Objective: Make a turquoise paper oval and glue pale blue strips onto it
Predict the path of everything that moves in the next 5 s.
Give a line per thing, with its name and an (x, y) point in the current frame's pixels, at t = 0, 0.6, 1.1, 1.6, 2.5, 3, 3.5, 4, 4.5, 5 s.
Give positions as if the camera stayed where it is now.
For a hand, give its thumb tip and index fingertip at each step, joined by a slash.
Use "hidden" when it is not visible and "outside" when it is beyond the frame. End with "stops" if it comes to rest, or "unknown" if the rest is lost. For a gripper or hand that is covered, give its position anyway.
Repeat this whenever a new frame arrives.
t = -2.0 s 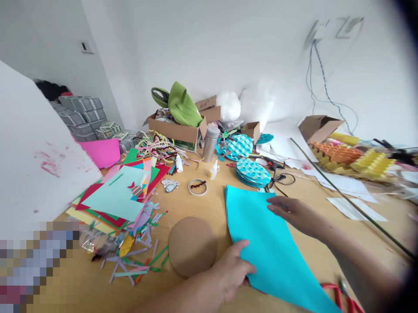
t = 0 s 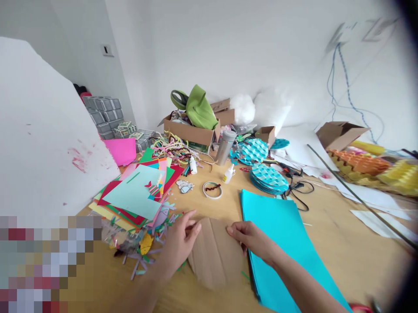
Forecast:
brown cardboard oval: (215, 252) (215, 243) (210, 231) (212, 231) (206, 232) (208, 238) (209, 239) (209, 237) (209, 237) (214, 239)
white glue bottle with green label: (193, 164) (193, 164) (193, 164) (193, 164) (230, 195) (220, 198) (230, 223) (223, 231) (217, 236) (249, 226)
small glue bottle with yellow label: (229, 174) (233, 165) stops
thin white tape roll: (212, 190) (212, 190) (212, 190) (216, 176) stops
left hand: (199, 225)/(199, 215) (209, 255)/(211, 255) (216, 249)/(209, 238) (219, 253)/(208, 242) (211, 248)/(206, 231) (217, 265)/(210, 246) (212, 243)/(204, 232) (203, 229)/(205, 229) (210, 239)/(210, 241) (202, 239)/(201, 225)
right hand: (225, 226)/(235, 238) (228, 170)/(230, 172) (226, 175)/(233, 171) (216, 182)/(214, 183) (236, 198)/(234, 203) (225, 199)/(226, 201) (239, 221)/(239, 226) (236, 222)/(229, 229) (223, 228)/(213, 231) (248, 221)/(247, 218)

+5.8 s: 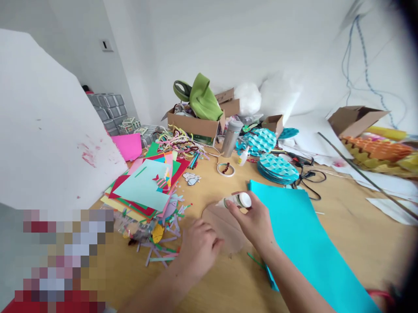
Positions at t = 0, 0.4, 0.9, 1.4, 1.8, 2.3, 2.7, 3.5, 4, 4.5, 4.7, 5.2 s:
brown cardboard oval: (224, 228) (217, 228) (215, 227) (221, 228) (218, 229) stops
white glue bottle with green label: (236, 202) (222, 205) (216, 208) (240, 204) (221, 208) (218, 211) (217, 211) (214, 210) (214, 211) (219, 210) stops
left hand: (220, 242)/(219, 247) (220, 256)/(224, 249) (219, 256)/(224, 249) (223, 257)/(220, 249) (224, 254)/(224, 250) (224, 254)/(226, 246) (223, 254)/(226, 248) (221, 255)/(224, 251) (221, 255)/(224, 249) (221, 256)/(226, 249) (220, 256)/(223, 251) (224, 255)/(226, 247)
right hand: (231, 202)/(239, 202) (213, 206)/(219, 210) (210, 209)/(217, 212) (227, 203)/(236, 206) (216, 206)/(220, 211) (212, 210)/(219, 215) (211, 211)/(219, 217) (208, 211)/(214, 216) (207, 211)/(214, 215) (209, 210)/(217, 214) stops

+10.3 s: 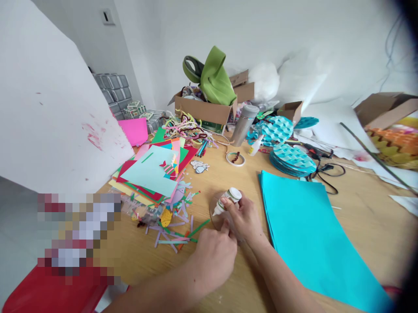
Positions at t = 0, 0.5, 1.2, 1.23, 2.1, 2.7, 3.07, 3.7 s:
white glue bottle with green label: (228, 199) (228, 199) (227, 199) (227, 199) (228, 200) (229, 199) (252, 198) (235, 218)
left hand: (234, 242)/(234, 234) (234, 242)/(234, 235) (233, 241)/(233, 235) (233, 241)/(233, 235) (232, 242)/(233, 235) (233, 243)/(233, 238) (236, 227)/(233, 225) (243, 225)/(242, 218)
right hand: (222, 197)/(227, 204) (222, 198)/(227, 205) (221, 198)/(227, 205) (221, 198)/(227, 205) (221, 199)/(226, 205) (222, 198)/(227, 204) (264, 190)/(254, 194) (244, 232)/(230, 223)

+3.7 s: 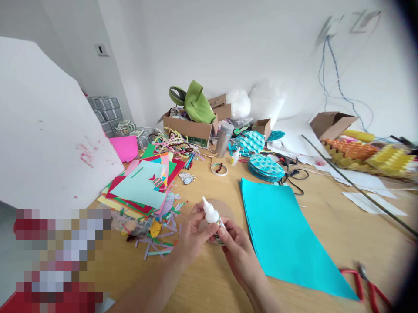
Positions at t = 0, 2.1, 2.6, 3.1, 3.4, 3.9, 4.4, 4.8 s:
white glue bottle with green label: (214, 219) (210, 226) (209, 224) (211, 226) (211, 228) stops
red-handled scissors: (364, 285) (336, 289) (289, 285) (245, 282) (244, 280) stops
left hand: (219, 224)/(221, 220) (216, 229)/(218, 225) (214, 227)/(217, 225) (214, 229)/(218, 228) (211, 230)/(218, 230) stops
right hand: (220, 229)/(211, 225) (327, 288)/(287, 249) unknown

